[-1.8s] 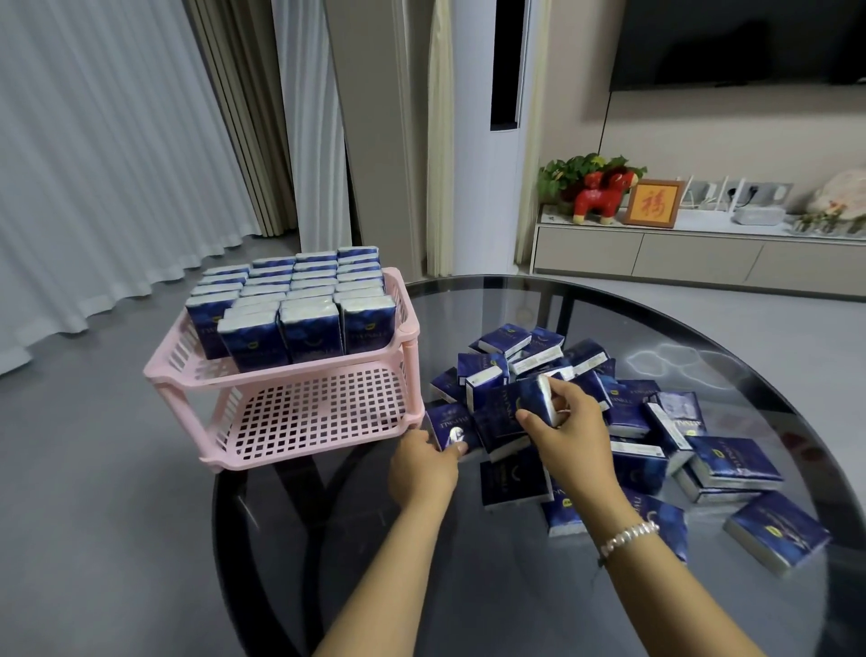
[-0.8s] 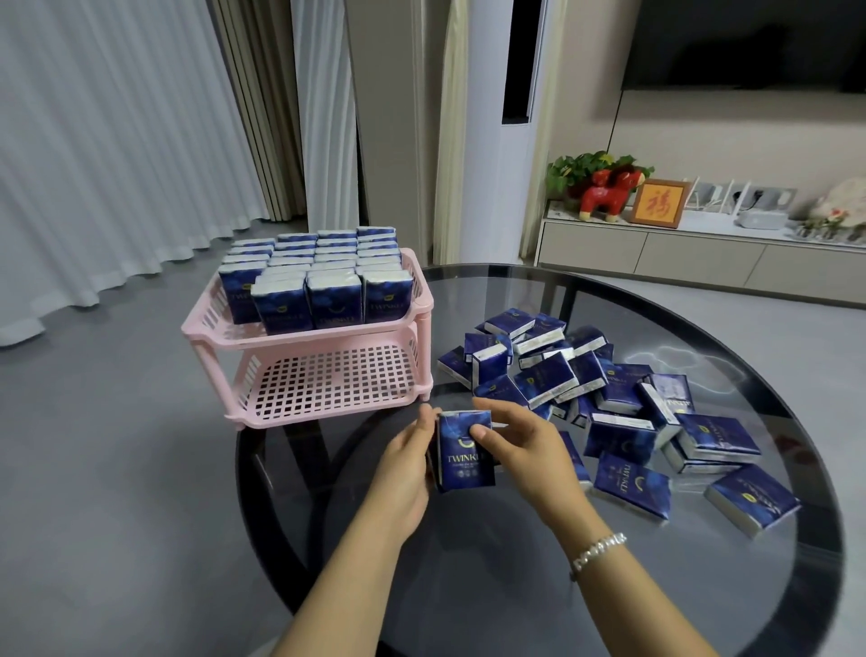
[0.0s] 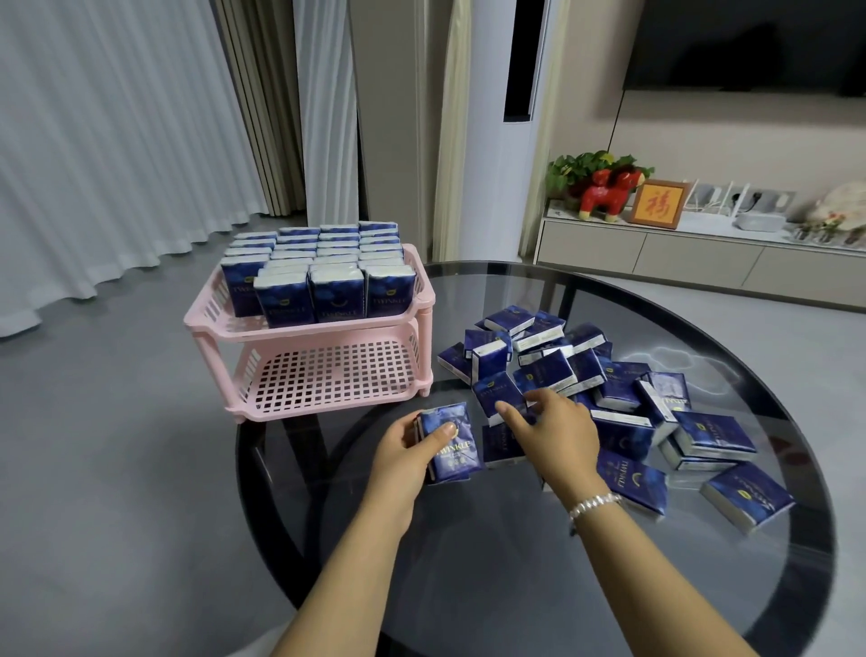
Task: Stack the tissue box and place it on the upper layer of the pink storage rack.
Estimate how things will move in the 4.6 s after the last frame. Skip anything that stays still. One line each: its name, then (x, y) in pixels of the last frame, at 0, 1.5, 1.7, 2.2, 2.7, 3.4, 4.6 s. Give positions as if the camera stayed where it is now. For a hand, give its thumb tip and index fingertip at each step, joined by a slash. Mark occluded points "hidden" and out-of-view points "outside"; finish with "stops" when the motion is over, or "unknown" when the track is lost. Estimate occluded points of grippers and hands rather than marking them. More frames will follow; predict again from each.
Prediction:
stack of blue tissue packs: (449, 442) (354, 471) (354, 472) (311, 416) (204, 273) (236, 292) (236, 301)
left hand: (453, 429)/(441, 415) (361, 503)/(325, 416) (361, 502)/(324, 416) (323, 443)/(300, 352) (203, 287)/(182, 218) (243, 310)/(231, 250) (479, 404)/(479, 393)
right hand: (499, 400)/(527, 394) (372, 494)/(363, 418) (368, 492)/(362, 418) (324, 421)/(317, 357) (210, 268)/(220, 212) (243, 290)/(249, 264) (531, 413)/(530, 394)

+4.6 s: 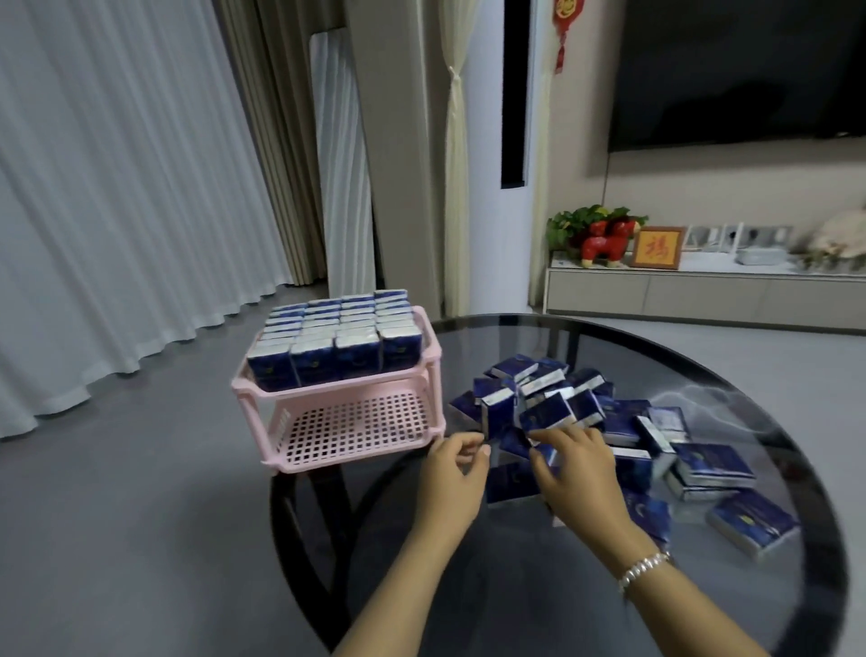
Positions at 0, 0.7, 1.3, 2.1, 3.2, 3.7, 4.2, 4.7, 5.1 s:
stack of blue tissue packs: (516, 443) (524, 477) (482, 454) (510, 451) (484, 449) (496, 444) (500, 452) (487, 453) (481, 452)
left hand: (483, 443)/(484, 433) (515, 475)/(506, 458) (490, 472)/(493, 454) (517, 451)/(497, 441) (491, 445)/(475, 436) (504, 430)/(485, 436) (505, 444)/(482, 440) (495, 445)/(473, 440) (489, 445)/(466, 446)
right hand: (531, 449)/(529, 432) (554, 467)/(542, 444) (534, 500)/(550, 469) (520, 447)/(524, 456) (534, 408)/(530, 414) (512, 428)/(500, 425) (566, 404)/(587, 385) (553, 414)/(569, 404) (510, 431)/(504, 422)

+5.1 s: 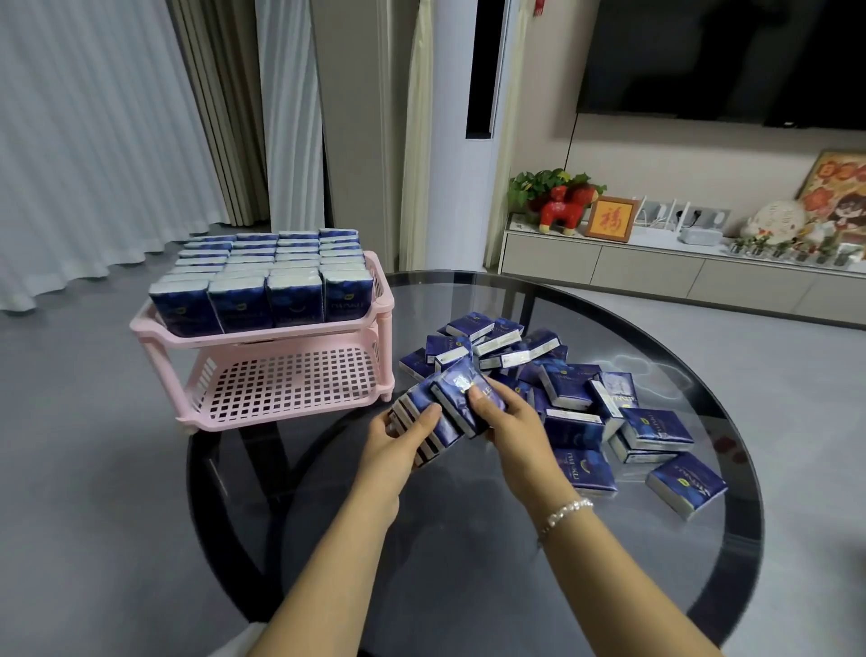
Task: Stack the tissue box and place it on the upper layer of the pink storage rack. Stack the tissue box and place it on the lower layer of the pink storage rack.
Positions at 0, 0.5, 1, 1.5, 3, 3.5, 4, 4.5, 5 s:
pink two-tier storage rack: (275, 340) (275, 340) (275, 340) (275, 340) (275, 340) (275, 340) (291, 369) (308, 396) (300, 396)
stack of blue tissue packs: (433, 413) (400, 430) (390, 461) (335, 399) (359, 357) (359, 356) (387, 398) stops
left hand: (442, 406)/(417, 406) (411, 431)/(397, 409) (401, 510)/(356, 406) (346, 428)/(309, 365) (364, 375)/(348, 337) (365, 374)/(337, 334) (369, 416)/(345, 390) (395, 444)/(371, 419) (453, 441)/(456, 454)
right hand: (467, 392)/(460, 382) (406, 422)/(405, 391) (415, 500)/(381, 419) (384, 400)/(391, 373) (375, 382)/(382, 380) (377, 383)/(383, 380) (395, 404)/(401, 404) (421, 433)/(422, 430) (472, 412)/(485, 397)

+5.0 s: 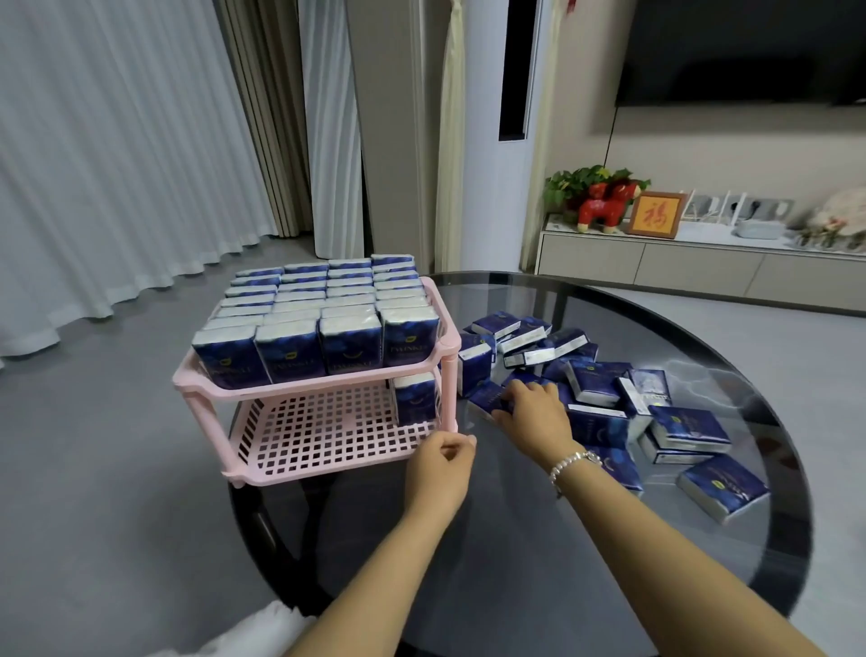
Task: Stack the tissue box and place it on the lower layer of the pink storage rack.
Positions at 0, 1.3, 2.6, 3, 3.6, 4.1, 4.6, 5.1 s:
stack of blue tissue packs: (492, 398) (494, 460) (499, 454) (484, 457) (477, 484) (440, 495) (402, 445) (410, 416)
left hand: (471, 434)/(473, 446) (499, 455)/(495, 441) (501, 447)/(486, 431) (495, 451)/(469, 430) (486, 504)/(467, 450) (456, 531)/(397, 439) (412, 473)/(389, 408) (417, 424)/(402, 377)
right hand: (493, 408)/(507, 393) (584, 391)/(593, 366) (576, 459)/(615, 435) (575, 449)/(586, 426) (496, 464)/(492, 415) (462, 522)/(445, 450) (452, 435)/(453, 409) (443, 426)/(440, 411)

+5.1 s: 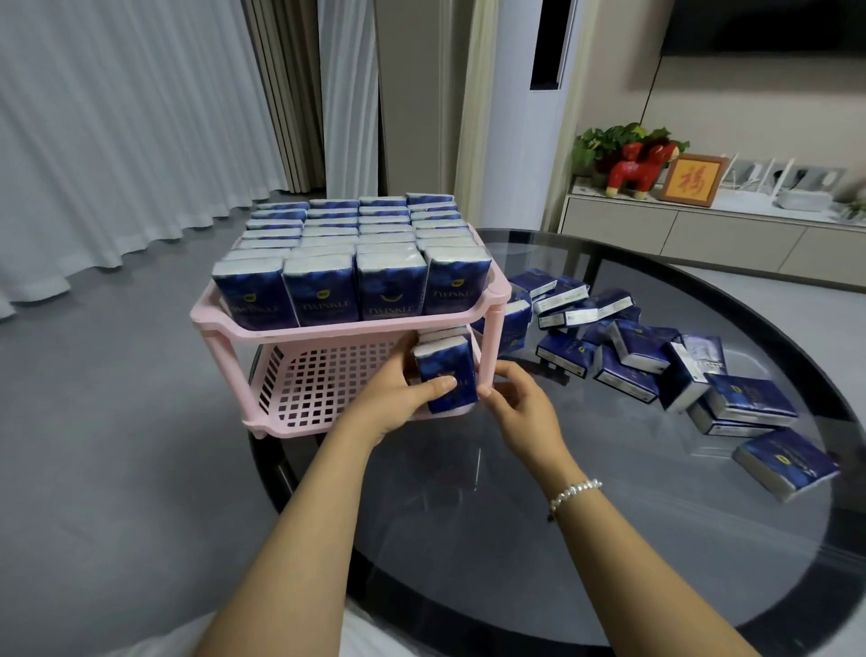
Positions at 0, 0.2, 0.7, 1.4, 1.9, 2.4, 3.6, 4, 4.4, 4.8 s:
stack of blue tissue packs: hidden hidden hidden hidden hidden hidden (544, 431) (516, 420) (505, 430) (519, 425)
left hand: (452, 380)/(435, 330) (451, 371)/(426, 322) (448, 388)/(437, 318) (467, 376)/(439, 318) (512, 382)/(501, 371) (616, 354)/(605, 342) (578, 461)/(524, 390) (550, 445)/(519, 379) (505, 412)/(510, 379) (526, 411)/(520, 382)
right hand: (479, 385)/(476, 368) (479, 385)/(476, 367) (480, 383)/(474, 366) (476, 381)/(474, 366) (548, 379)/(541, 364) (694, 350)/(704, 331) (588, 394)/(571, 371) (588, 416)/(585, 390) (607, 418)/(624, 357) (561, 423)/(577, 428)

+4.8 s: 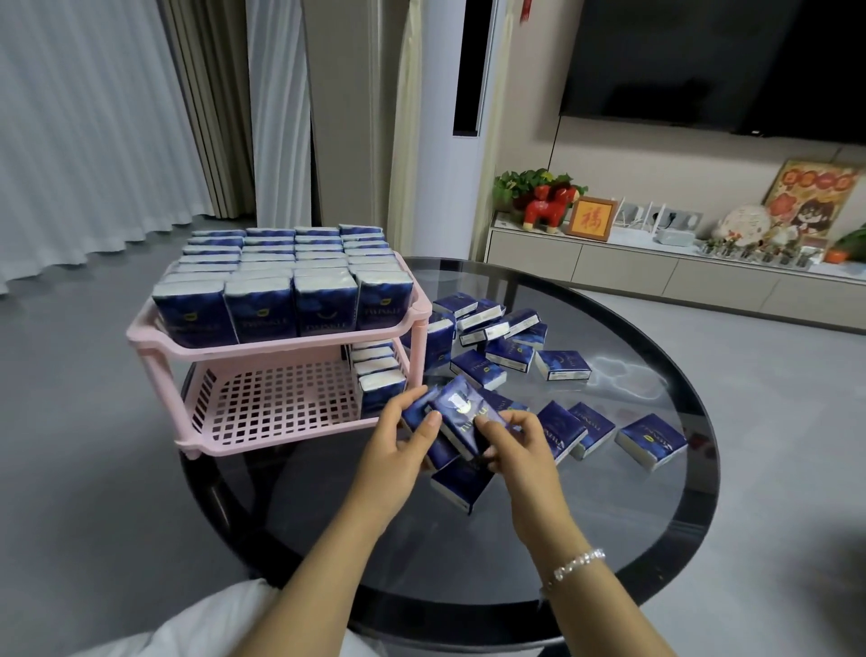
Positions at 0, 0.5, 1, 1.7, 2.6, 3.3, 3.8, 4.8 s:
stack of blue tissue packs: (441, 423) (411, 428) (418, 433) (449, 437) (430, 434) (437, 451) (380, 468) (308, 412)
left hand: (445, 409)/(440, 385) (404, 415)/(391, 393) (408, 413)/(388, 383) (450, 411)/(411, 382) (448, 412)/(408, 388) (457, 440)/(422, 387) (399, 479)/(324, 399) (332, 440)/(278, 378)
right hand: (477, 419)/(490, 423) (466, 448)/(484, 434) (491, 430)/(495, 396) (455, 424)/(445, 407) (491, 387)/(494, 363) (428, 408)/(410, 388) (402, 491)/(386, 412) (401, 397)/(415, 382)

